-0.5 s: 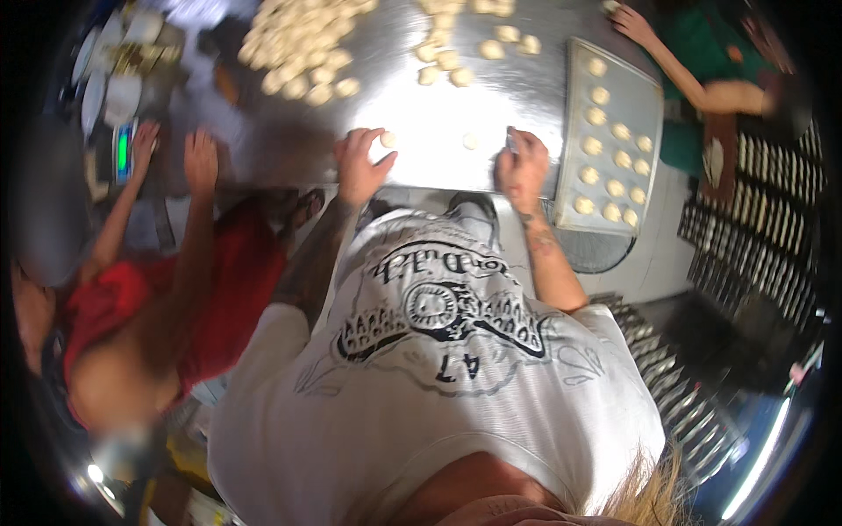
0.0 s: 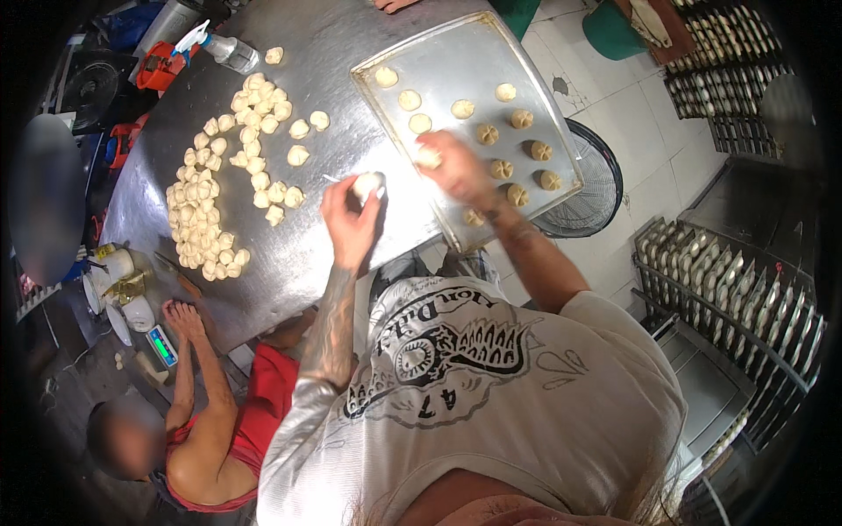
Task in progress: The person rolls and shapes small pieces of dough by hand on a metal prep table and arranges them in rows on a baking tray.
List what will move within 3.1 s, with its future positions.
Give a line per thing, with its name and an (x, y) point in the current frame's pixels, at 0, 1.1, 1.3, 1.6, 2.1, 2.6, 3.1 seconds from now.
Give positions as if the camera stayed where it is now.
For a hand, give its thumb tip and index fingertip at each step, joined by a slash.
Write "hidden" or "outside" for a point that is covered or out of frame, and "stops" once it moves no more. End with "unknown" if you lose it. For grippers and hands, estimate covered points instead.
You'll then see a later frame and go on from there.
small metal knife: (380, 193) hidden hidden (391, 172) stops
left hand: (372, 191)/(357, 177) (243, 227)/(231, 224) (232, 209)/(222, 205) (251, 244)/(240, 240) (309, 256)/(293, 249) (304, 243)/(303, 233) (310, 246)/(311, 240)
right hand: (417, 167)/(418, 142) (247, 205)/(237, 190) (230, 192)/(230, 185) (252, 217)/(254, 200) (355, 237)/(354, 218) (319, 229)/(308, 229) (324, 231)/(315, 227)

